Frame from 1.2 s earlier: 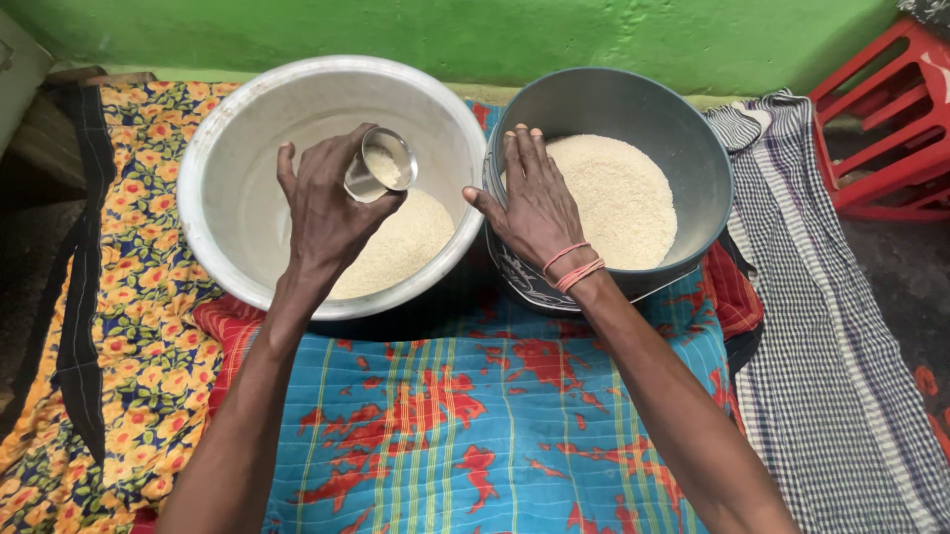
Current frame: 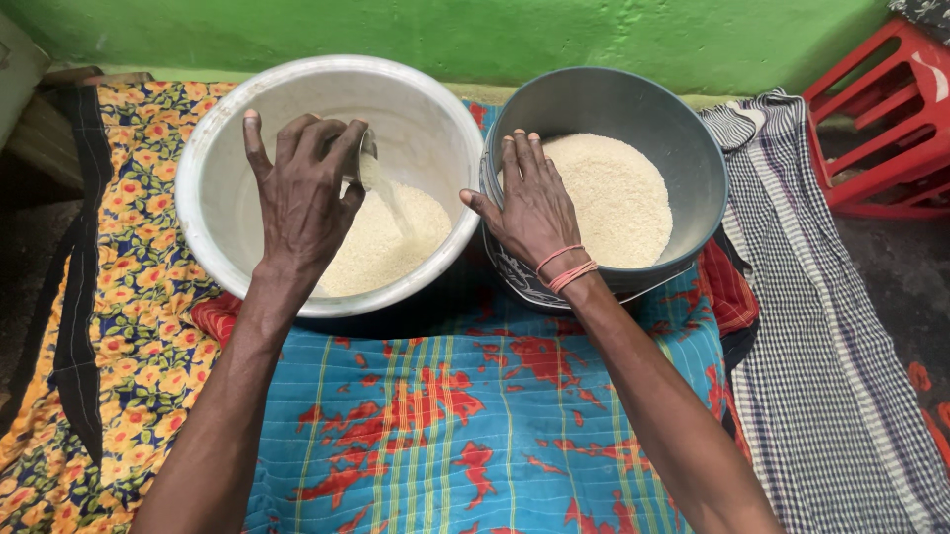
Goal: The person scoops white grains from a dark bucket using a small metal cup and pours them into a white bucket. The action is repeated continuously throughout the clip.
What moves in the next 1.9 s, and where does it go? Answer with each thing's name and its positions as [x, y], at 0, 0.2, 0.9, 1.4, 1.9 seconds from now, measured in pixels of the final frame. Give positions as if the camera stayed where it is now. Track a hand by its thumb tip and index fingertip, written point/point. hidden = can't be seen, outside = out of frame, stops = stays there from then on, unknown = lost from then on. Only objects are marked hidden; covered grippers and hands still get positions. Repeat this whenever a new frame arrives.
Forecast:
small metal cup: [362, 159] [362, 156] [356, 144] [344, 145] [415, 145]
left hand: [351, 182]/[364, 127] [349, 182]/[363, 126] [346, 159]/[359, 126] [343, 161]/[357, 130] [439, 190]/[401, 125]
right hand: [462, 194]/[513, 140] [462, 196]/[513, 141] [463, 196]/[513, 142] [463, 195]/[514, 147] [517, 146]/[505, 160]

